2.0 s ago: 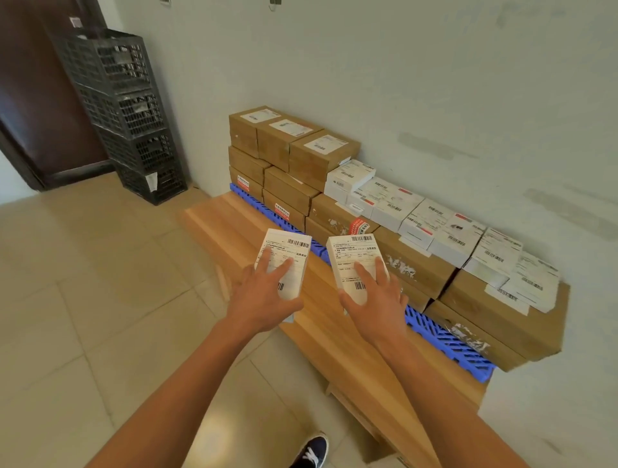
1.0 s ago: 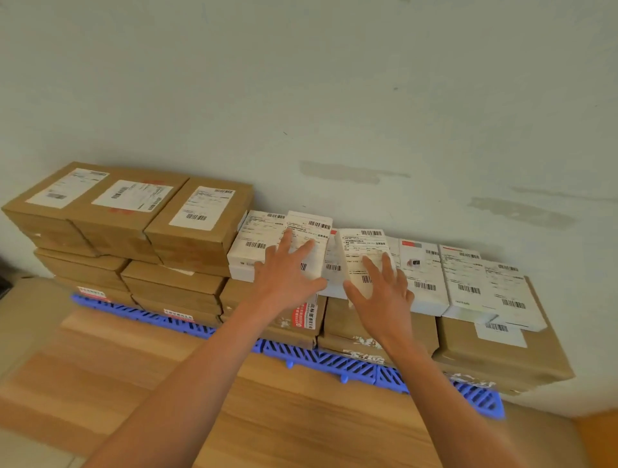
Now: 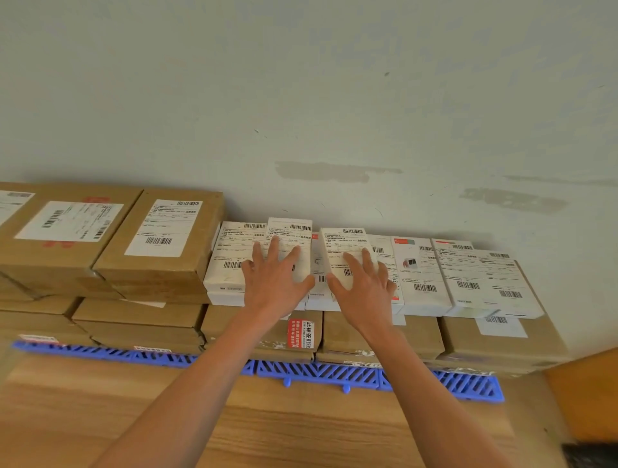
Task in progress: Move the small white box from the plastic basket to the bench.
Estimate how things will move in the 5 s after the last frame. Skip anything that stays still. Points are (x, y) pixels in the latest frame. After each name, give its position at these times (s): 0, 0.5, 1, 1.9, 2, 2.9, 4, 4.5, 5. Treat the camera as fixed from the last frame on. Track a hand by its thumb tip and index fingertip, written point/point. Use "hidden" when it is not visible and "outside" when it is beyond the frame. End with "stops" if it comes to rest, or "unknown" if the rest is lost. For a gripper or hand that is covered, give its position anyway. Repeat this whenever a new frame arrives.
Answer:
small white box with shipping label: (348, 259) (338, 260) (335, 258) (336, 267) (336, 267) hidden hidden hidden hidden
left hand: (314, 276)/(296, 246) (304, 271)/(295, 243) (305, 274)/(301, 256) (333, 268)/(332, 244) (343, 274)/(342, 249) outside unknown
right hand: (329, 275)/(345, 255) (342, 279)/(337, 256) (328, 286)/(325, 266) (385, 291)/(384, 266) (395, 302)/(396, 277) outside unknown

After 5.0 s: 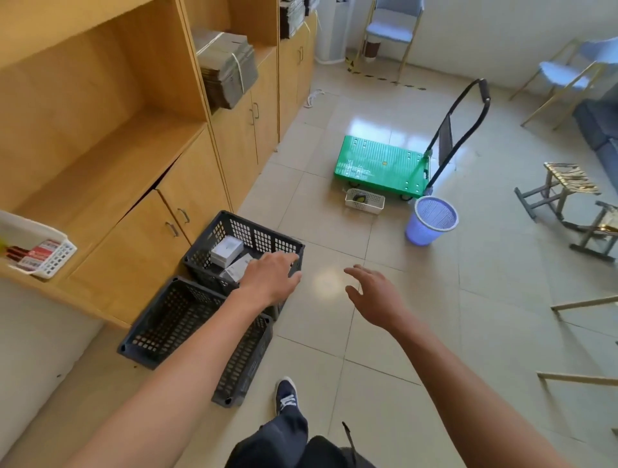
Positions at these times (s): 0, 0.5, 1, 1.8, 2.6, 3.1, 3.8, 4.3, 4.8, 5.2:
small white box with shipping label: hidden (281, 276) (281, 276) (281, 276) (281, 276) (281, 276) (272, 282) (256, 287) (254, 288) (251, 283)
left hand: (300, 271)/(295, 255) (320, 192)/(313, 183) (282, 177)/(272, 175) (236, 205)/(228, 213) (271, 253)/(269, 261) (269, 270)/(276, 275) (269, 266)/(265, 282) (263, 271)/(252, 283) (265, 275)/(250, 292) (264, 270)/(249, 287)
right hand: (349, 289)/(347, 271) (357, 198)/(352, 187) (320, 169)/(309, 163) (251, 184)/(239, 189) (264, 232)/(254, 238) (255, 256)/(245, 262) (255, 264)/(242, 270) (255, 264)/(241, 270) (256, 270)/(236, 272) (255, 266)/(236, 267)

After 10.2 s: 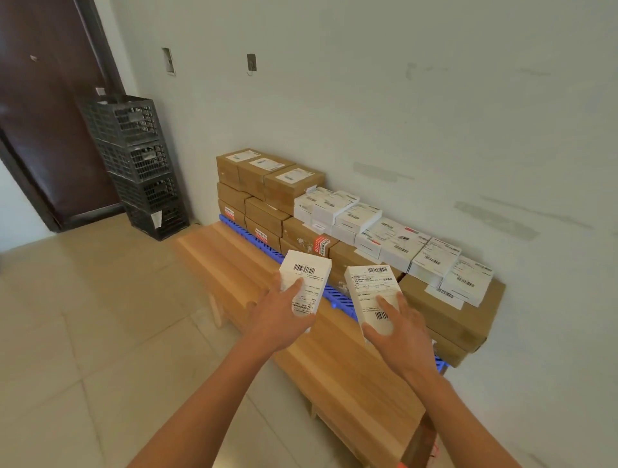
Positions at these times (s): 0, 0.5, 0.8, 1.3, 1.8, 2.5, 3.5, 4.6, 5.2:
small white box with shipping label: (302, 283) (357, 240) (379, 229) (390, 221) (387, 225) (384, 225) (384, 227) (384, 227) hidden
small white box with shipping label: (375, 297) (408, 261) (420, 253) (421, 242) (420, 245) (413, 239) (413, 240) (413, 240) hidden
left hand: (315, 317)/(299, 277) (364, 265)/(354, 236) (381, 248)/(380, 225) (393, 237)/(393, 220) (393, 238)/(392, 226) (385, 238)/(388, 227) (383, 234)/(387, 225) (498, 367)/(516, 367) outside
right hand: (365, 325)/(380, 296) (395, 275)/(411, 259) (404, 262)/(423, 252) (401, 243)/(422, 240) (401, 246)/(420, 245) (399, 251)/(407, 241) (398, 247)/(406, 237) (522, 444)/(553, 440) unknown

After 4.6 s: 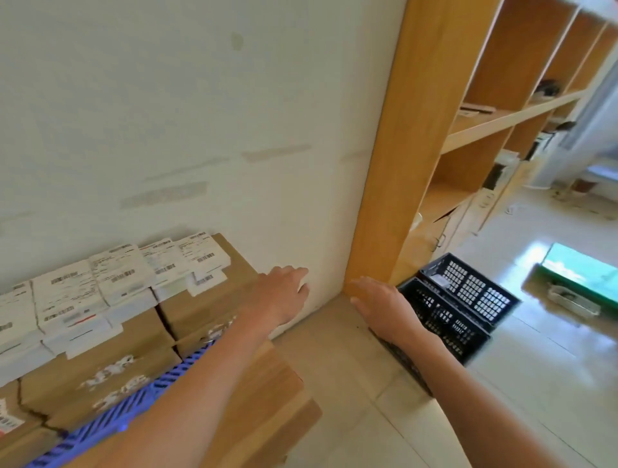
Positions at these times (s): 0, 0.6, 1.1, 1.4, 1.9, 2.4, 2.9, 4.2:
left hand: (309, 280)/(307, 269) (528, 346)/(521, 335) (560, 315)/(550, 307) (605, 306)/(597, 297) outside/(615, 275) (576, 248)/(563, 246) (565, 233)/(553, 233) (527, 238)/(518, 242)
right hand: (354, 297)/(352, 280) (589, 391)/(583, 370) (602, 346)/(598, 332) outside outside (604, 262)/(594, 254) (589, 238)/(578, 234) (521, 228)/(506, 227)

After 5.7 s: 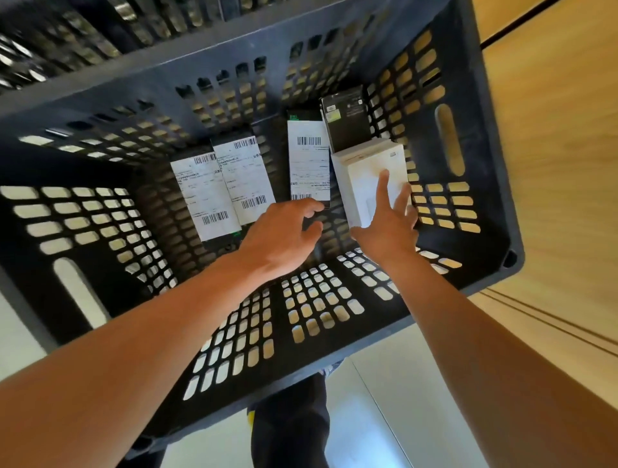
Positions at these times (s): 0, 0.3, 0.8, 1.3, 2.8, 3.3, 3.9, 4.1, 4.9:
plain white product box: (375, 183) (371, 184) (351, 200) (259, 188) (243, 180) (206, 170) hidden hidden hidden
white box with red mark and shipping label: hidden hidden (362, 171) (362, 171) (344, 177) (332, 166) hidden hidden hidden
left hand: (322, 222)/(323, 203) (330, 217)/(328, 185) (328, 214)/(330, 166) (247, 201)/(226, 154) (269, 218)/(247, 160) (258, 235)/(221, 136) unknown
right hand: (349, 227)/(385, 172) (353, 218)/(387, 164) (355, 214)/(384, 177) (281, 215)/(281, 176) (335, 206)/(356, 151) (304, 215)/(348, 137) unknown

